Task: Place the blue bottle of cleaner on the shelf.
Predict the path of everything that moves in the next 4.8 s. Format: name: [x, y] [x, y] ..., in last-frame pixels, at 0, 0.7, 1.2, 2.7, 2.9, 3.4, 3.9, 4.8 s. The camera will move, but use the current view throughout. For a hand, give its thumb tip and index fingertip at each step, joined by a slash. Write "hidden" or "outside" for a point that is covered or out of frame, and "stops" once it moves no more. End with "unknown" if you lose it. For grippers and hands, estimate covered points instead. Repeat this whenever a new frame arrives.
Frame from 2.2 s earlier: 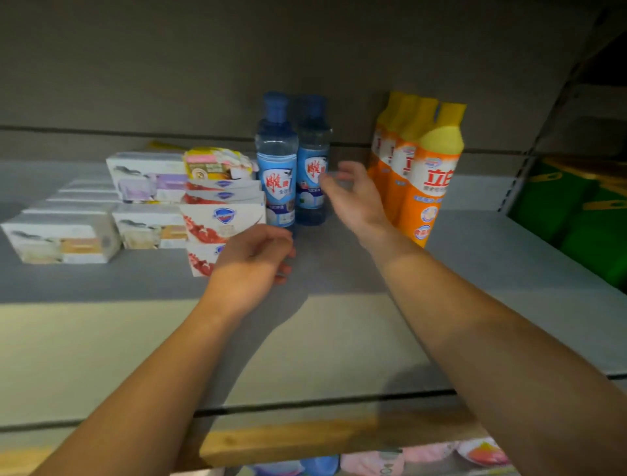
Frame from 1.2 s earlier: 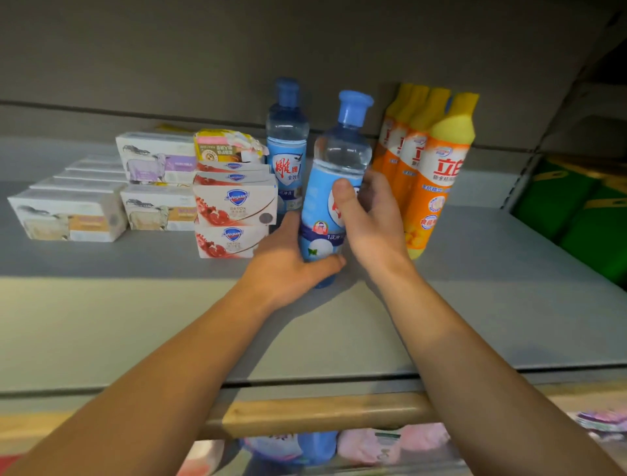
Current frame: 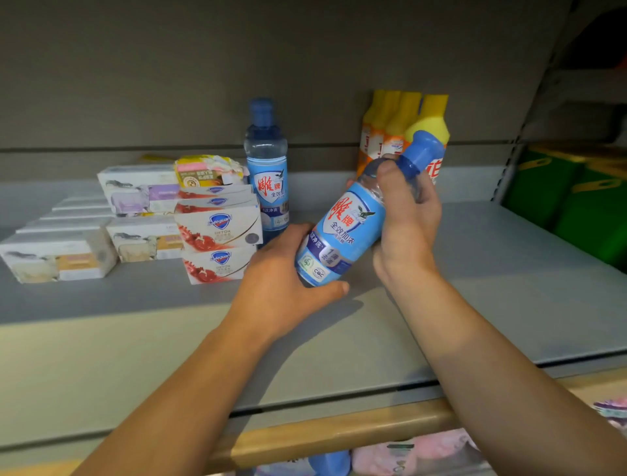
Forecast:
blue bottle of cleaner: [360, 212] [347, 227] [337, 230] [502, 213] [559, 210] [488, 205] [444, 178] [430, 170]
left hand: [348, 288]/[323, 234] [321, 256]/[350, 271] [337, 279]/[330, 256] [382, 261]/[386, 247] [365, 265]/[355, 242] [365, 275]/[346, 257] [366, 277]/[347, 255] [365, 273]/[351, 251]
right hand: [378, 167]/[380, 163] [372, 169]/[350, 173] [340, 175]/[340, 180] [473, 208]/[549, 145] [527, 200]/[612, 149] [457, 231]/[494, 195] [426, 220]/[444, 202] [407, 215]/[423, 197]

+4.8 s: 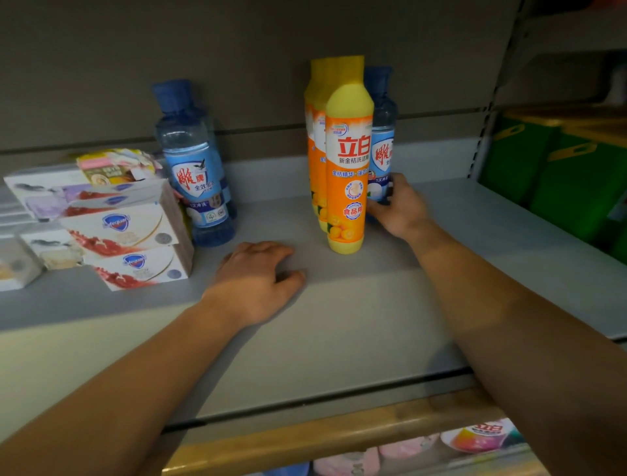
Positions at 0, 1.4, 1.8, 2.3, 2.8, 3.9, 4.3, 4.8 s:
blue bottle of cleaner: [194, 167] [218, 174] [219, 196] [244, 212] [230, 202] [217, 210] [238, 205] [243, 213]
left hand: [303, 268]/[293, 244] [179, 244]/[175, 231] [231, 279]/[212, 245] [225, 273]/[222, 234] [198, 247]/[210, 232] [170, 262]/[233, 257] [232, 264]/[217, 236] [208, 250]/[231, 247]
right hand: [361, 199]/[382, 178] [183, 149]/[216, 119] [173, 130]/[216, 121] [244, 144]/[241, 159] [254, 150]/[243, 158] [238, 145]/[217, 156] [238, 152]/[261, 152] [239, 152]/[255, 156]

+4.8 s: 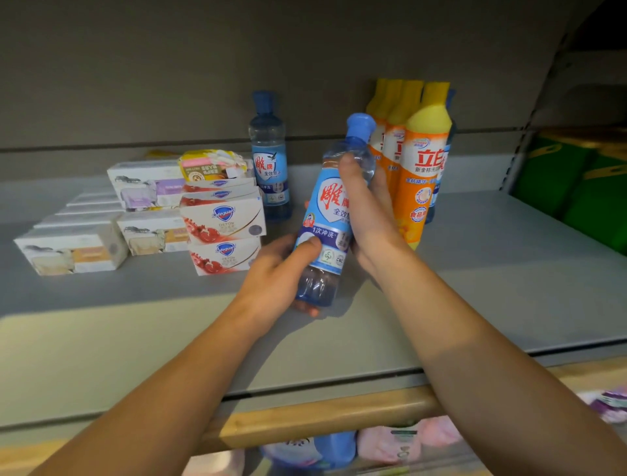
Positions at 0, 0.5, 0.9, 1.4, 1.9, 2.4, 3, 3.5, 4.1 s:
blue bottle of cleaner: [335, 211] [333, 221] [345, 230] [464, 223] [511, 206] [475, 186] [450, 172] [456, 169] [456, 169]
left hand: [317, 241]/[325, 240] [325, 236]/[340, 246] [334, 252]/[348, 252] [406, 284]/[407, 245] [383, 283]/[363, 260] [381, 285]/[363, 259] [382, 284]/[365, 258] [377, 280]/[362, 258] [270, 289]/[265, 278]
right hand: [337, 159]/[343, 162] [322, 152]/[331, 171] [329, 165]/[341, 185] [433, 200]/[484, 168] [483, 187]/[526, 160] [451, 225]/[477, 208] [433, 211]/[452, 187] [468, 223]/[466, 228] [290, 174]/[304, 165]

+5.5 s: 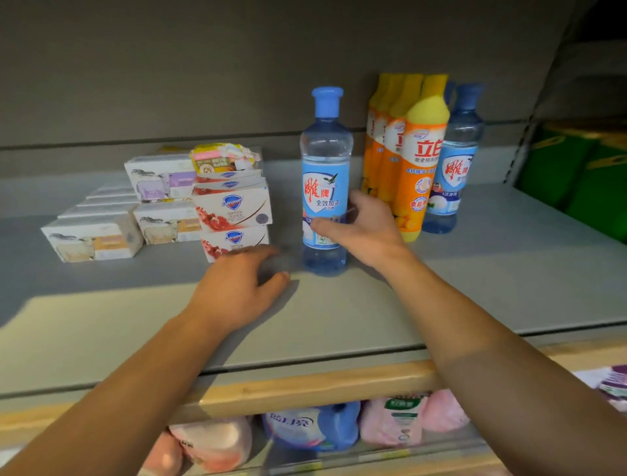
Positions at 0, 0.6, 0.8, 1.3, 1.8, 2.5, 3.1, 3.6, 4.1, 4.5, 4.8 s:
blue bottle of cleaner: [325, 184] [326, 194] [336, 200] [321, 189] [297, 183] [321, 186] [311, 195] [456, 196] [526, 184] [498, 184] [483, 178]
left hand: [285, 275]/[283, 258] [311, 259]/[304, 240] [302, 260]/[315, 249] [310, 254]/[305, 226] [267, 223]/[317, 232] [321, 247]/[311, 221] [308, 247]/[315, 232] [430, 258]/[424, 237] [412, 279]/[387, 272] [408, 281]/[387, 269] [404, 283]/[388, 265]
right hand: [306, 221]/[322, 197] [348, 161]/[333, 166] [370, 131]/[348, 140] [314, 116]/[331, 123] [315, 95]/[294, 109] [301, 102]/[325, 115] [317, 138]/[323, 129] [431, 170]/[464, 150] [490, 178]/[545, 141] [463, 215]/[496, 193] [460, 243]/[479, 222]

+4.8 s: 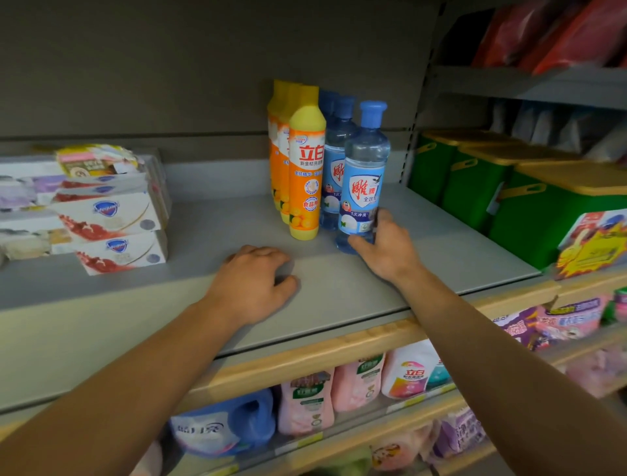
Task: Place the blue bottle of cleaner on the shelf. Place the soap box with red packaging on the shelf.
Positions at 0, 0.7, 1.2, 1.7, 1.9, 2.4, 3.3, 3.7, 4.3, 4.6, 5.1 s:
red and white soap box: [107, 215] [107, 215] [107, 215] [107, 215] [115, 213] [80, 240] [56, 247] [54, 252] [89, 243] [79, 244] [60, 251]
left hand: [295, 278]/[287, 262] [295, 276]/[287, 258] [273, 281]/[271, 262] [70, 273]/[83, 273] [61, 266]/[72, 267] [39, 243]/[50, 232] [26, 243]/[52, 243] [29, 244]/[18, 246] [81, 267]/[101, 273] [64, 257]/[93, 263] [51, 263]/[30, 220]
right hand: [350, 238]/[366, 218] [344, 235]/[362, 216] [323, 246]/[334, 235] [138, 217]/[151, 189] [126, 213]/[136, 173] [101, 231]/[98, 204] [86, 247]/[81, 201] [68, 256]/[66, 210] [109, 189]/[120, 210] [102, 195]/[106, 213] [99, 255]/[76, 229]

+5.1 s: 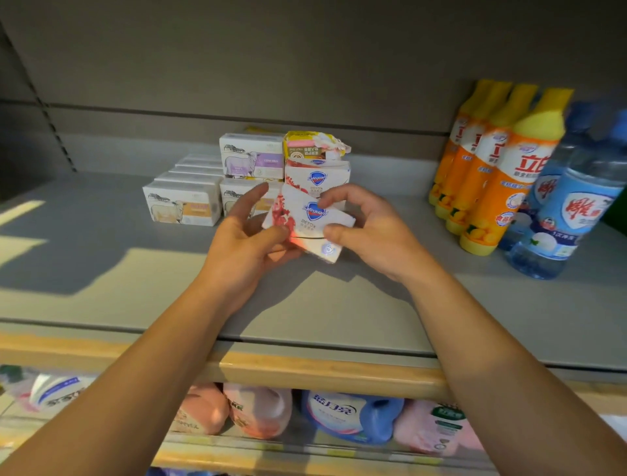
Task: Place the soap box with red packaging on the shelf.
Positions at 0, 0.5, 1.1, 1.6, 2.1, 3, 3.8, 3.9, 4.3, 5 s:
red and white soap box: [309, 223] [385, 220] [395, 224] [396, 200] [395, 198] [402, 187] [409, 185] stops
red and white soap box: [316, 230] [316, 230] [316, 230] [316, 230] [316, 230] [316, 230] [313, 227] [318, 228] [336, 220] [341, 219]
left hand: [288, 230]/[276, 190] [354, 229]/[352, 197] [322, 235]/[316, 217] [324, 230]/[317, 215] [323, 228]/[319, 215] [321, 223]/[322, 212] [296, 221]/[288, 213] [296, 223]/[290, 218] [307, 208]/[311, 225] [314, 211]/[316, 219]
right hand: [322, 231]/[319, 206] [398, 231]/[396, 196] [406, 226]/[407, 196] [384, 213]/[396, 180] [399, 198]/[400, 177] [405, 197]/[409, 169] [342, 229]/[347, 218] [341, 232]/[345, 220] [353, 216]/[352, 201] [358, 210]/[360, 192]

